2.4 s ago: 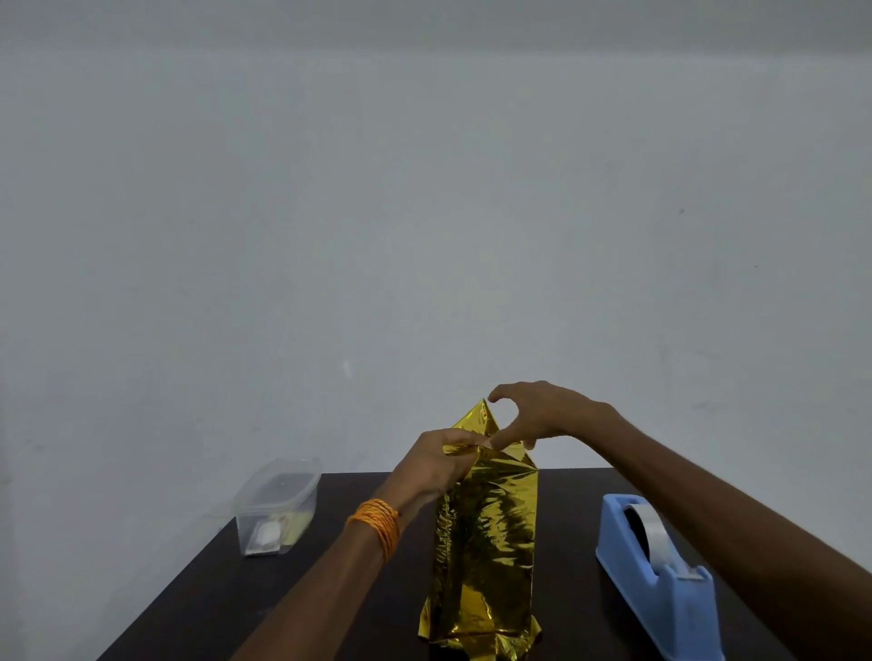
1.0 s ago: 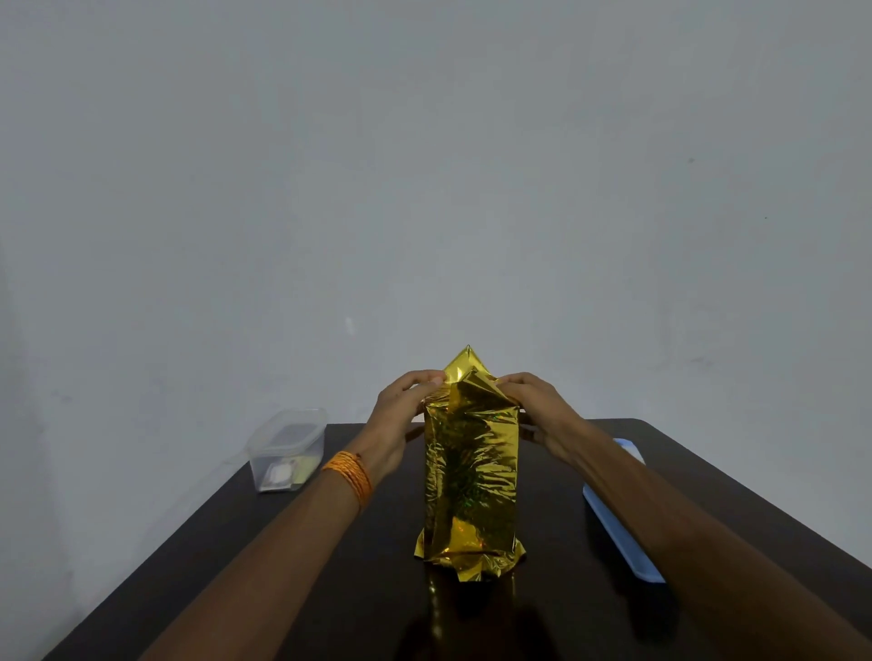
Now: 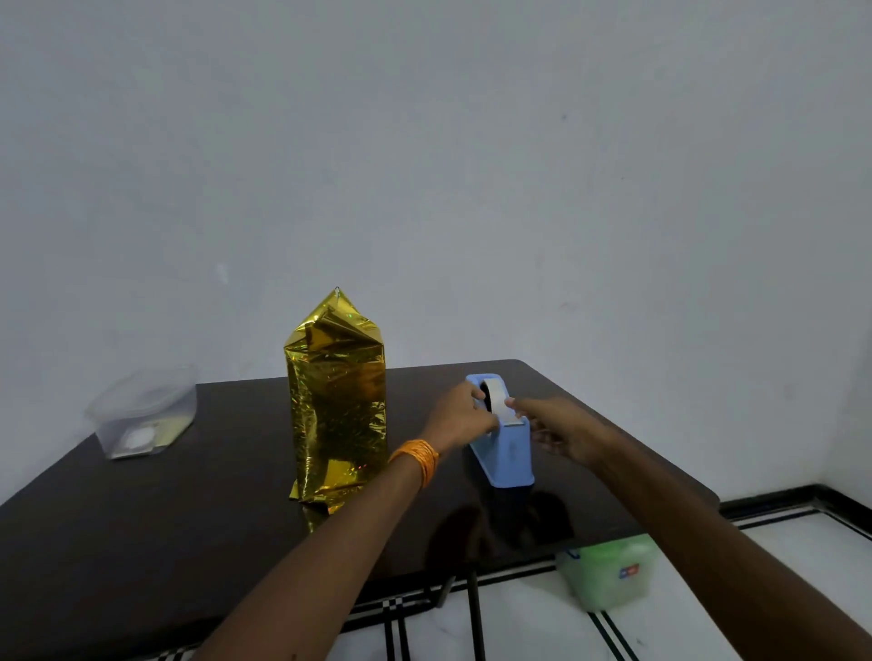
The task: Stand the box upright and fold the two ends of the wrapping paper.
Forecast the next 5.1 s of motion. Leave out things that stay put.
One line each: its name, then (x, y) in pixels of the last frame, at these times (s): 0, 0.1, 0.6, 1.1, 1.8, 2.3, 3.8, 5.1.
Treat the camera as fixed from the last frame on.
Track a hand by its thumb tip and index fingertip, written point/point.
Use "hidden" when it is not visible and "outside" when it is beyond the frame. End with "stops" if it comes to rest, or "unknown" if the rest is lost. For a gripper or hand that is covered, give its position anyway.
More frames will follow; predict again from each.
left hand: (489, 422)/(486, 405) (506, 445)/(495, 429) (513, 444)/(492, 437) (514, 443)/(494, 430) (405, 267)/(418, 249) (306, 347)/(309, 319) (314, 304)/(310, 301) (310, 328)/(313, 320)
right hand: (510, 407)/(517, 423) (505, 415)/(510, 423) (510, 401)/(519, 414) (525, 451)/(535, 466) (406, 369)/(425, 301) (320, 333)/(333, 269) (319, 287)/(330, 251) (324, 325)/(337, 288)

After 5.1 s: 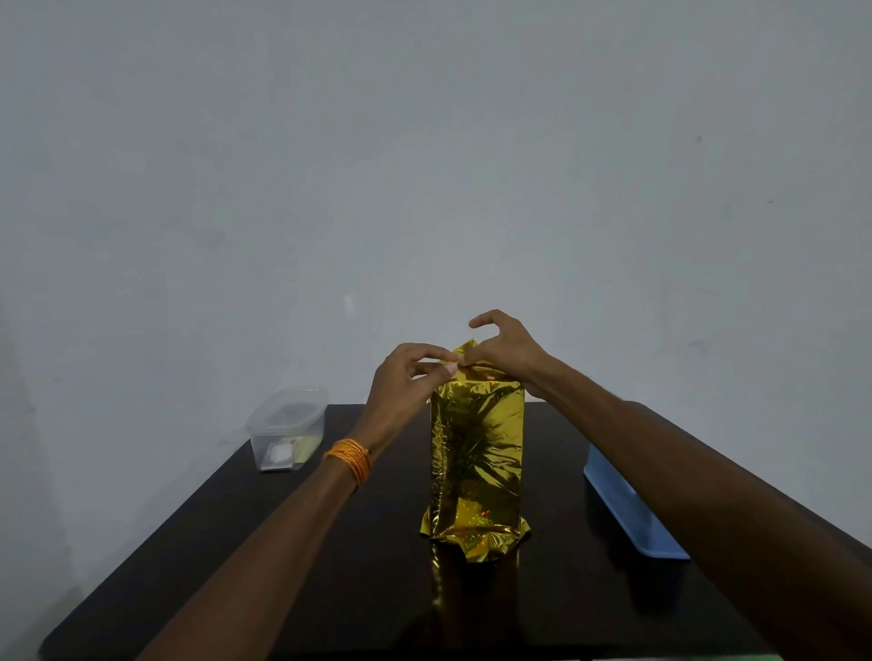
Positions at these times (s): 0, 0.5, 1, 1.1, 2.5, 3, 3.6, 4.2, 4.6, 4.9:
left hand: (452, 366)/(454, 358) (450, 371)/(459, 365) (454, 366)/(448, 361) (456, 370)/(446, 359) (432, 348)/(426, 336) (447, 362)/(464, 374) (464, 366)/(458, 382) stops
right hand: (460, 362)/(470, 325) (455, 367)/(471, 324) (459, 374)/(476, 326) (458, 373)/(477, 326) (478, 376)/(493, 355) (477, 374)/(495, 355) (551, 334)/(547, 332) (489, 356)/(473, 320) (491, 364)/(469, 332) (485, 372)/(471, 338)

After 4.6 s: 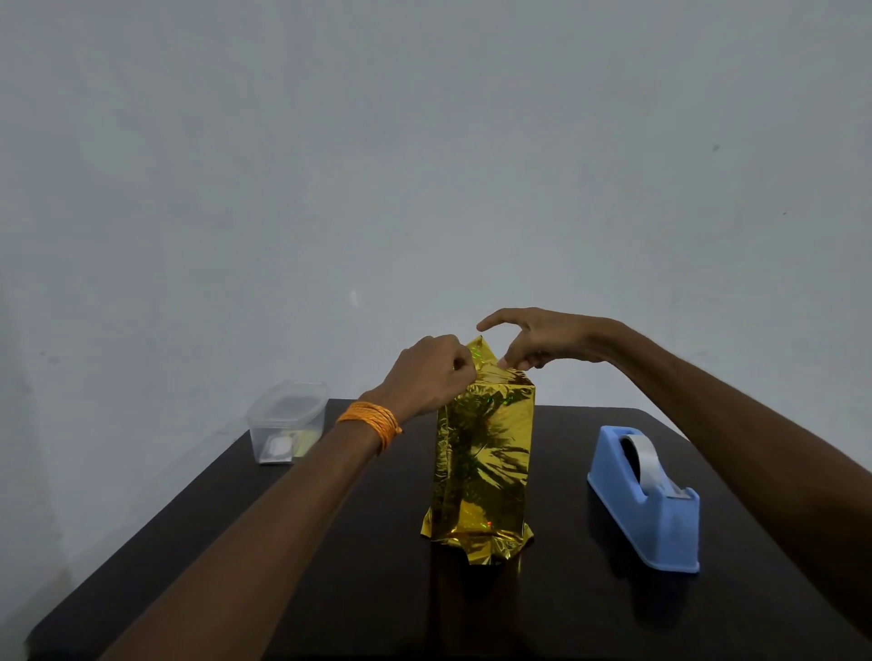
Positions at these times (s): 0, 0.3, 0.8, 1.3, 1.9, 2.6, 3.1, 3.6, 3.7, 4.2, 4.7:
left hand: (472, 363)/(471, 377) (472, 364)/(469, 377) (469, 366)/(466, 380) (472, 369)/(469, 383) (505, 339)/(506, 316) (672, 522)/(639, 503) (670, 520)/(638, 494) (669, 520)/(638, 490) (662, 526)/(638, 490) (609, 419)/(598, 424) (484, 308)/(481, 315)
right hand: (502, 365)/(480, 332) (496, 373)/(481, 338) (494, 367)/(506, 354) (505, 372)/(507, 386) (642, 425)/(638, 436) (658, 483)/(666, 491) (666, 470)/(677, 486) (683, 524)/(701, 553) (690, 546)/(715, 574) (633, 429)/(609, 446) (550, 341)/(544, 342)

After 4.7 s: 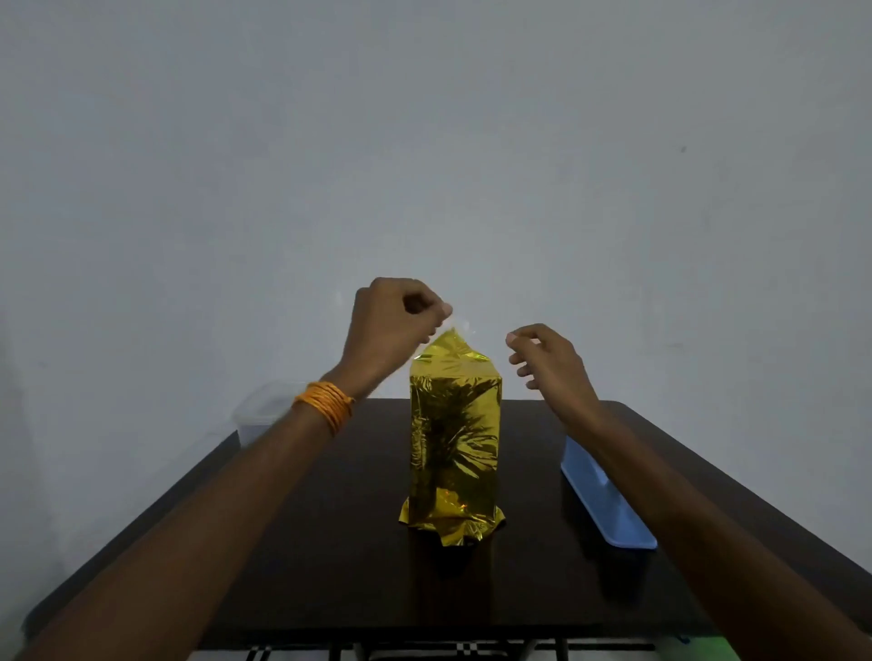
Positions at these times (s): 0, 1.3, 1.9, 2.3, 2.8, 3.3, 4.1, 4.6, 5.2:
box wrapped in gold foil paper: (455, 447) (454, 449) (456, 449) (451, 448) (447, 446) stops
left hand: (446, 306)/(444, 313) (423, 367)/(409, 360) (420, 353)/(425, 367) (420, 363)/(420, 368) (445, 378)/(421, 373) (399, 369)/(391, 342) (406, 349)/(388, 371) (556, 419)/(540, 432) (628, 504)/(600, 493)
right hand: (512, 336)/(508, 337) (471, 366)/(474, 367) (472, 367)/(477, 370) (496, 352)/(503, 349) (422, 411)/(461, 365) (462, 405)/(475, 370) (471, 403)/(478, 360) (590, 401)/(589, 398) (626, 461)/(635, 477)

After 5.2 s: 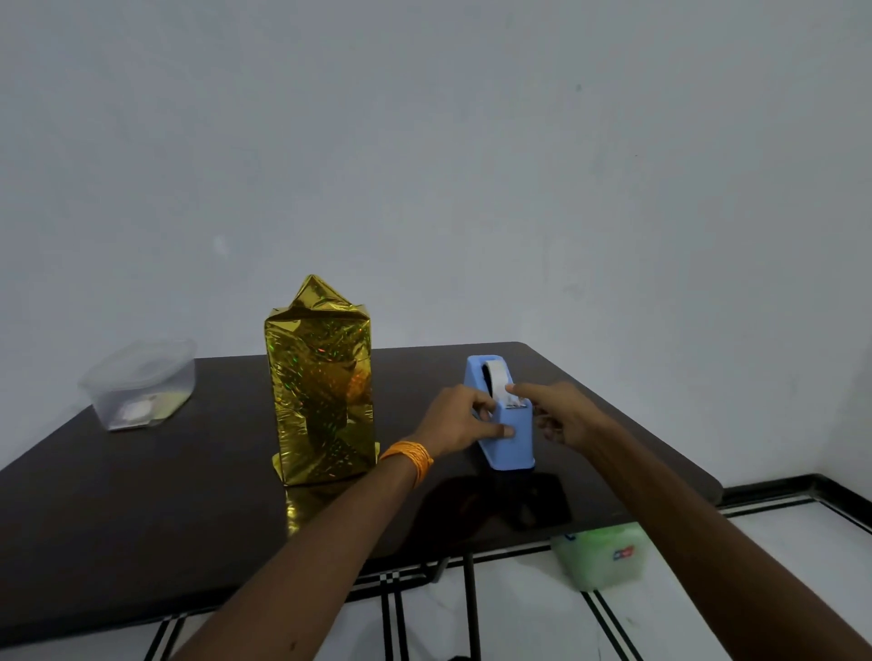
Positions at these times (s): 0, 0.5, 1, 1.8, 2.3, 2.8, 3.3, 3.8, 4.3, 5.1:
left hand: (511, 432)/(489, 425) (513, 430)/(495, 410) (514, 429)/(494, 411) (483, 422)/(487, 390) (324, 223)/(336, 207) (308, 295)/(309, 304) (298, 298)/(285, 266) (304, 304)/(291, 267) (308, 283)/(290, 247) (307, 311)/(306, 296)
right hand: (511, 393)/(518, 407) (504, 379)/(508, 387) (514, 403)/(520, 421) (528, 409)/(528, 415) (363, 322)/(385, 258) (331, 281)/(350, 242) (325, 283)/(346, 250) (330, 293)/(350, 262) (333, 299)/(354, 266) (335, 312)/(359, 270)

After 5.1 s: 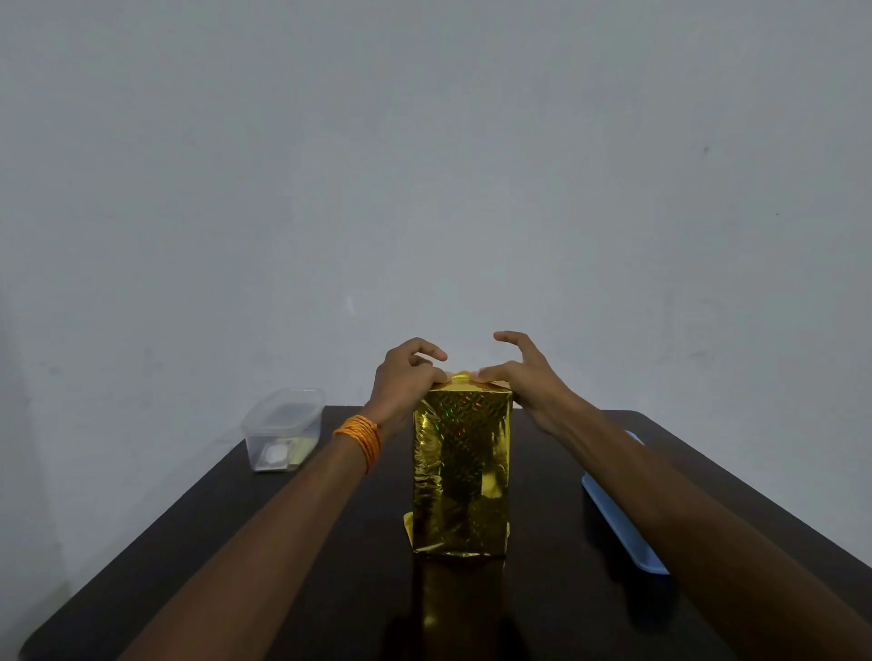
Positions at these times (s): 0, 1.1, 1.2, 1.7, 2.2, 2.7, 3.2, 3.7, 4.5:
left hand: (446, 375)/(445, 361) (528, 431)/(479, 378) (527, 431)/(479, 378) (524, 434)/(480, 377) (523, 434)/(481, 381) (520, 440)/(479, 380) (457, 356)/(435, 335) (457, 372)/(453, 359) (435, 405)/(436, 408)
right hand: (472, 378)/(491, 336) (507, 324)/(514, 320) (506, 326)/(505, 322) (464, 351)/(449, 296) (457, 372)/(438, 324) (480, 358)/(493, 360) (468, 374)/(471, 378) (465, 375)/(471, 379) (485, 362)/(481, 380)

